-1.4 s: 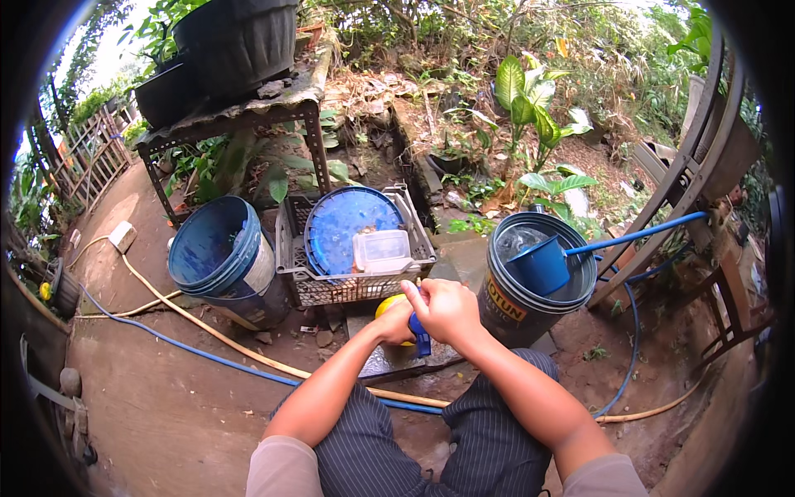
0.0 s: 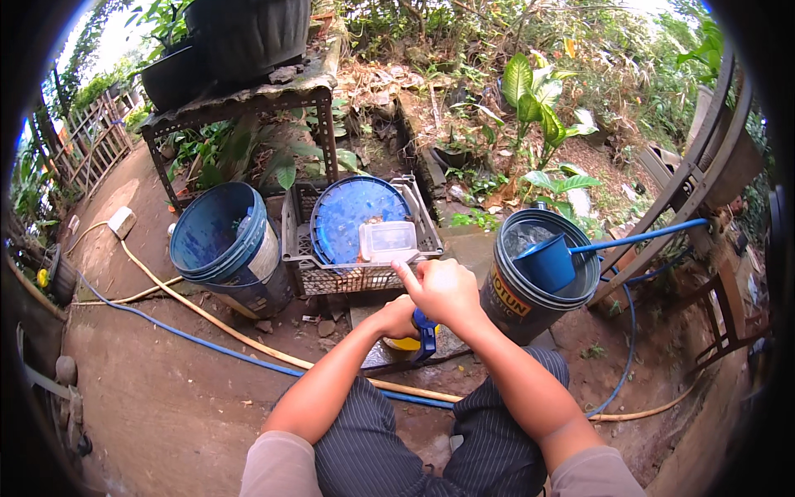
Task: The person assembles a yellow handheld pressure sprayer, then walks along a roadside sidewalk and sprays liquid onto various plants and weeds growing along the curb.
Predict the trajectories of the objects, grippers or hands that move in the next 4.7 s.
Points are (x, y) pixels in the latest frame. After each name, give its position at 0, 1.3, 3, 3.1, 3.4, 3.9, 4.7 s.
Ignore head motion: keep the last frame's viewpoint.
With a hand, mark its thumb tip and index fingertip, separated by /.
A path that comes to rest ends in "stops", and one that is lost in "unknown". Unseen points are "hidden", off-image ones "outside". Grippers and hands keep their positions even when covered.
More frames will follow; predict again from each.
right hand: (398, 266)/(425, 286) (415, 268)/(444, 291) (396, 272)/(423, 294) (393, 275)/(420, 294) (387, 283)/(413, 292) (428, 271)/(442, 295) (396, 278)/(418, 274)

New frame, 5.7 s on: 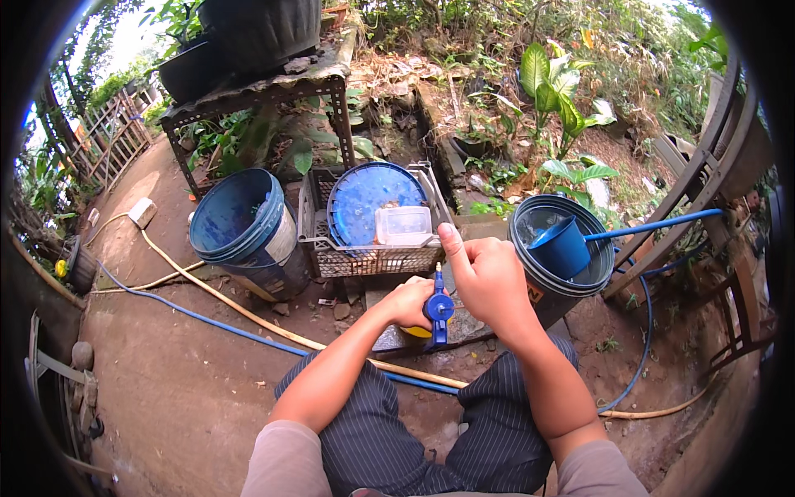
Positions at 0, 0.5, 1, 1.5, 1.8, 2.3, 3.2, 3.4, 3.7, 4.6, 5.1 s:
yellow pressure sprayer with blue pump head: (431, 318) (427, 327) (427, 312) (429, 328) (427, 317) (424, 311) (429, 300) (437, 314) (467, 341) hidden hidden
left hand: (430, 328)/(442, 297) (432, 321)/(439, 294) (429, 324)/(436, 296) (423, 341)/(444, 306) (426, 328)/(436, 297) (423, 319)/(429, 291) (418, 306)/(412, 279) (426, 332)/(409, 304) (447, 363)/(416, 322) unknown
right hand: (444, 231)/(463, 279) (420, 251)/(435, 269) (448, 284)/(453, 295) (438, 354)/(448, 354) (437, 343)/(445, 340) (434, 330)/(441, 327) (430, 309)/(423, 309) (443, 329)/(435, 333) (488, 374)/(475, 383) unknown

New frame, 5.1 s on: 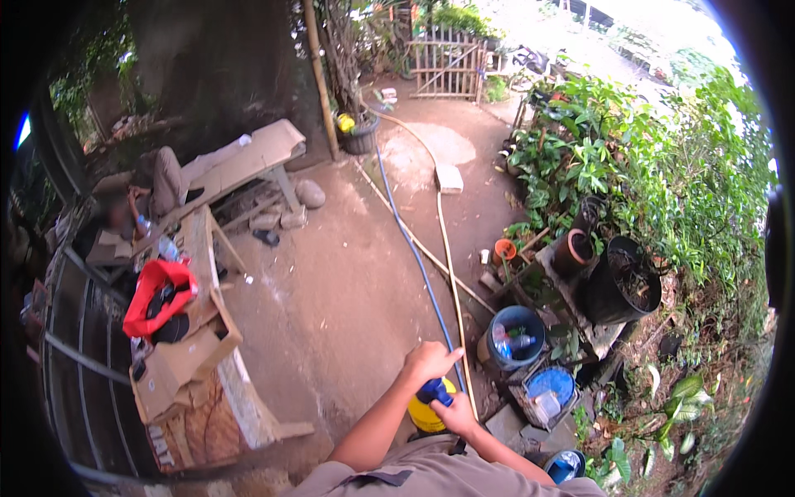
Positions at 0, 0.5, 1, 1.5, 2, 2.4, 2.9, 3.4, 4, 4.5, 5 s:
yellow pressure sprayer with blue pump head: (431, 403) (451, 287) (459, 248) (427, 171) (439, 149) (455, 105) (466, 110) (469, 85) (488, 83) (485, 75) (476, 66)
left hand: (463, 348)/(443, 361) (474, 213)/(452, 228) (461, 210)/(459, 224) (444, 129)/(437, 145) (450, 128)/(443, 139) (461, 76)/(454, 86) (477, 96)/(472, 103) (461, 96)/(462, 104) (478, 86)/(479, 92) (484, 74)/(487, 78) (478, 64)/(481, 66)
right hand: (433, 404)/(439, 410) (440, 306)/(442, 312) (451, 257)/(460, 265) (430, 189)/(435, 195) (440, 150)/(444, 156) (454, 123)/(456, 128) (466, 111)/(468, 115) (475, 85)/(473, 86) (489, 84)/(486, 85) (485, 75)/(482, 77) (478, 65)/(476, 67)

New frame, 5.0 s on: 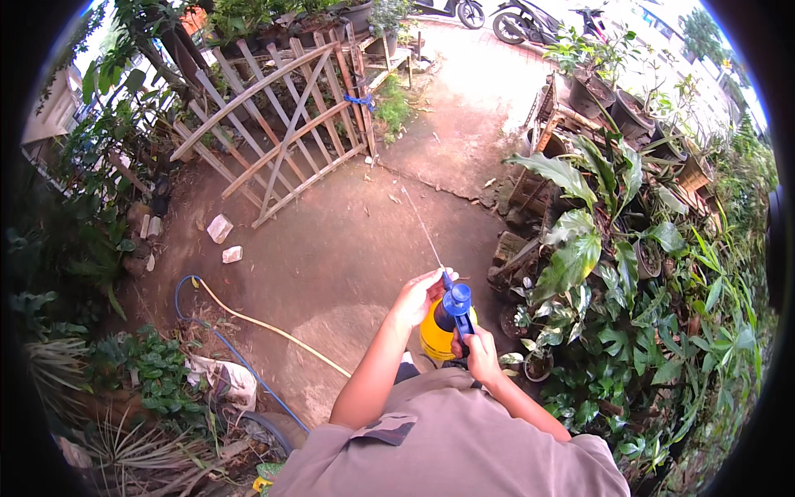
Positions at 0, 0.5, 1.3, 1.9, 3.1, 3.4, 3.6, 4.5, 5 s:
yellow pressure sprayer with blue pump head: (448, 321) (472, 212) (471, 97) (471, 53) (502, 12) (512, 9) (524, 11) (574, 25) (591, 25)
left hand: (439, 271)/(449, 270) (456, 175)/(464, 180) (446, 108)/(467, 117) (447, 67)/(462, 72) (487, 21)/(498, 26) (500, 26)/(510, 31) (511, 23)/(522, 30) (569, 35)/(575, 43) (584, 36)/(590, 44)
right hand: (467, 337)/(456, 340) (482, 221)/(476, 230) (477, 63)/(488, 61) (485, 23)/(486, 21) outside outside outside (586, 8)/(585, 14) (604, 7)/(602, 13)

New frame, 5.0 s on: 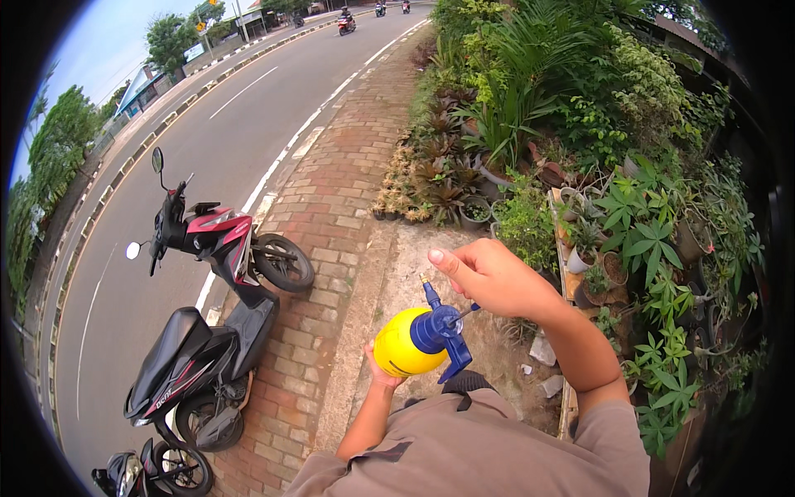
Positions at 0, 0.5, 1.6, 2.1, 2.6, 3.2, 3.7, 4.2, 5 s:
yellow pressure sprayer with blue pump head: (419, 339) (391, 237) (368, 100) (358, 98) (367, 77) (374, 73) (389, 76) (388, 72) (376, 55)
left hand: (370, 340)/(400, 328) (356, 261)/(381, 254) (356, 132)/(375, 134) (346, 117)/(362, 116) (355, 89)/(368, 91) (367, 85)/(376, 82) (385, 86)/(387, 87) (386, 79)/(387, 82) (370, 58)/(374, 62)
right hand: (436, 256)/(471, 293) (390, 150)/(412, 181) (378, 38)/(388, 53) (350, 64)/(361, 73) (372, 59)/(373, 65) (375, 62)/(371, 64) (387, 64)/(384, 67) (385, 59)/(384, 63) (375, 49)/(373, 50)

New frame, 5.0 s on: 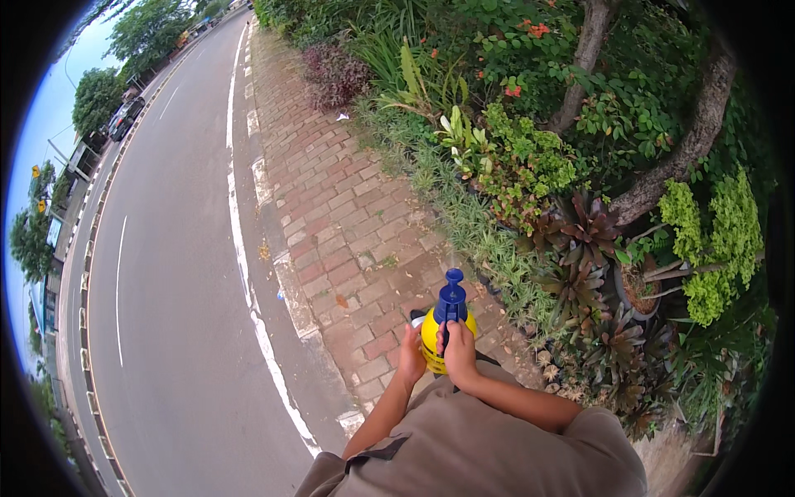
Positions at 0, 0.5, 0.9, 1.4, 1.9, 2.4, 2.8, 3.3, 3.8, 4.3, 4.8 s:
yellow pressure sprayer with blue pump head: (448, 326) (342, 241) (285, 201) (248, 154) (241, 116) (270, 105) (269, 90) (277, 58) (267, 57) (251, 47) (250, 48)
left hand: (405, 322)/(424, 318) (290, 240)/(304, 236) (277, 180)/(277, 185) (228, 117)/(230, 123) (237, 85)/(237, 92) (277, 85)/(279, 91) (283, 77)/(283, 82) (263, 59)/(270, 62) (261, 54)/(269, 56) (251, 43)/(254, 42) (253, 40)/(253, 44)
right hand: (449, 321)/(440, 331) (334, 247)/(343, 254) (276, 208)/(290, 213) (264, 169)/(271, 171) (249, 131)/(254, 135) (270, 113)/(271, 114) (269, 88)/(269, 89) (272, 60)/(273, 64) (265, 58)/(268, 60) (249, 50)/(248, 53) (249, 49)/(251, 52)

